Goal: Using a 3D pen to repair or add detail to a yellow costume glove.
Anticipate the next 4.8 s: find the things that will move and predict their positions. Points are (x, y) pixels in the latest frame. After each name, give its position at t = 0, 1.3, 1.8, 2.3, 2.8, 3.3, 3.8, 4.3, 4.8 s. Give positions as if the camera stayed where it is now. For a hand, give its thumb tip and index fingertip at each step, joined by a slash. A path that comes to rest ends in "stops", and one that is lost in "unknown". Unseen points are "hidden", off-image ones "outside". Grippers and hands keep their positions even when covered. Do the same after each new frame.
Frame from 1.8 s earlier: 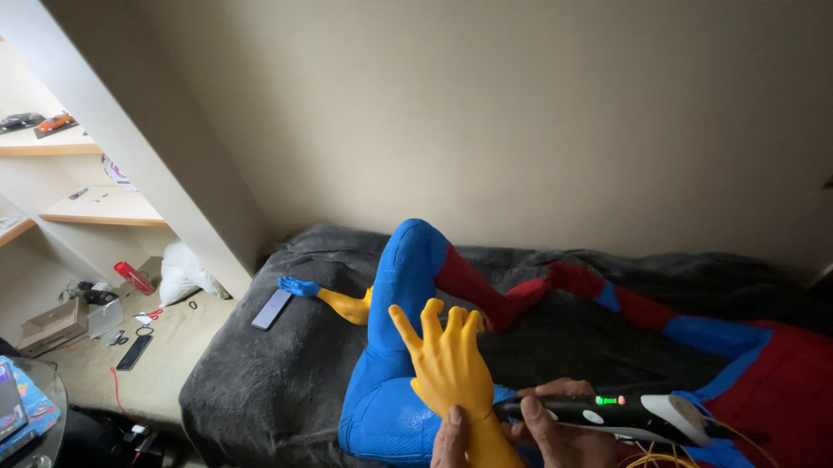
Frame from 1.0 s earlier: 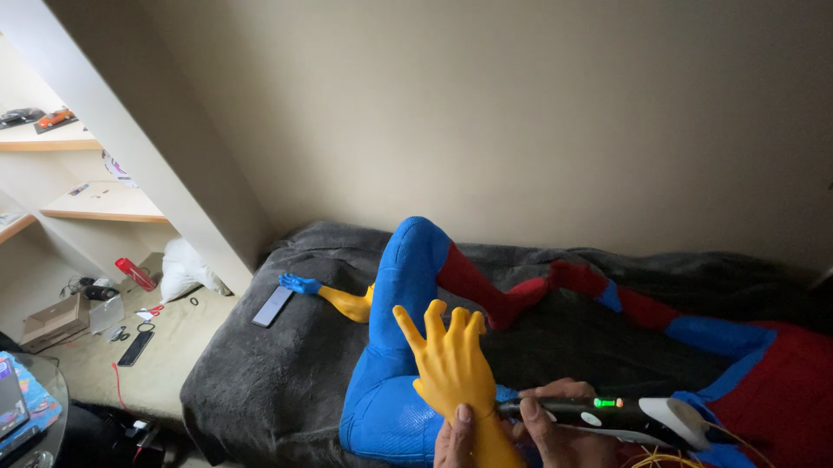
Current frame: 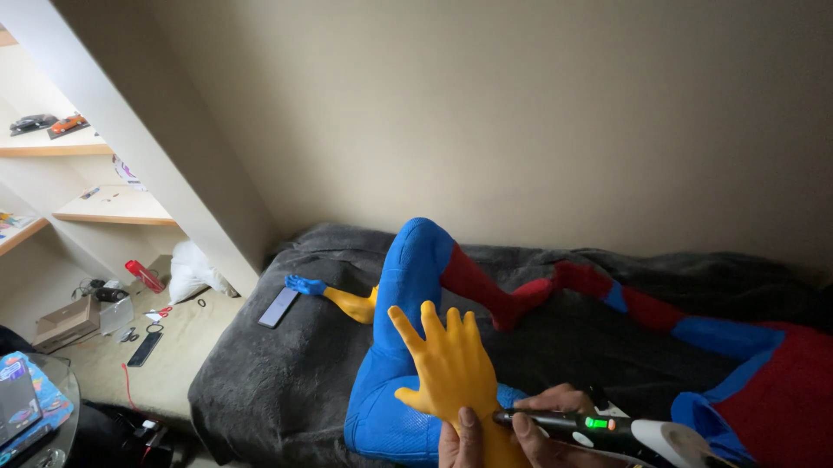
black and white 3D pen: (597, 433) (610, 404) (610, 415) (613, 416) (609, 419) (605, 419) (603, 413) (593, 418) (602, 420)
right hand: (519, 417)/(533, 403) (533, 398)/(541, 393) (534, 407)/(547, 393) (534, 405)/(547, 396) (529, 408)/(543, 397) (525, 412)/(541, 399) (526, 405)/(538, 398) (518, 416)/(530, 401) (527, 409)/(540, 395)

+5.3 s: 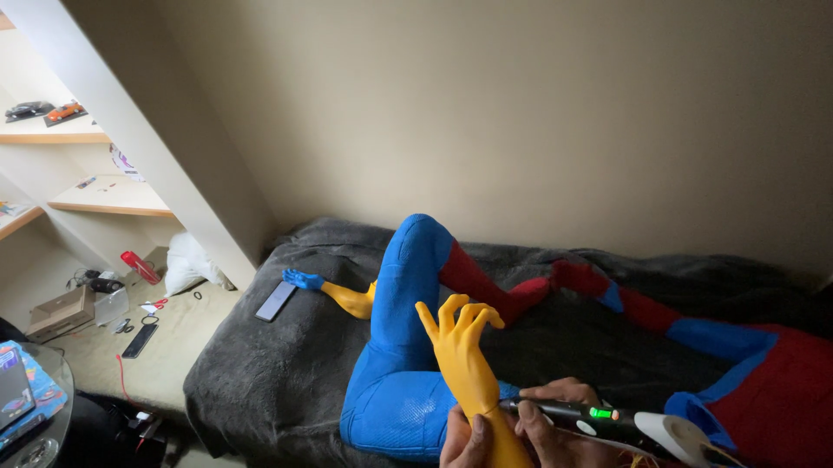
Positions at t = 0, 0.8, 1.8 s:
black and white 3D pen: (600, 424) (596, 433) (559, 453)

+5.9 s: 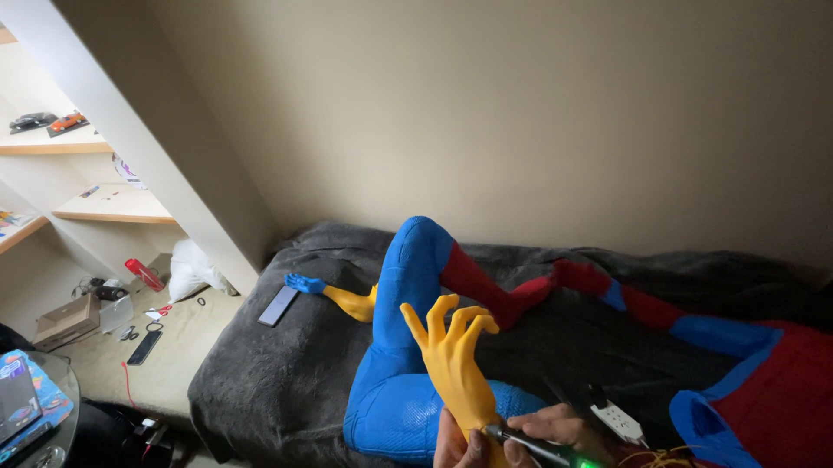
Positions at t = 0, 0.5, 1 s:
black and white 3D pen: (568, 458) (617, 440) (615, 437)
right hand: (507, 430)/(535, 424) (531, 417)/(549, 403) (530, 423)/(533, 409)

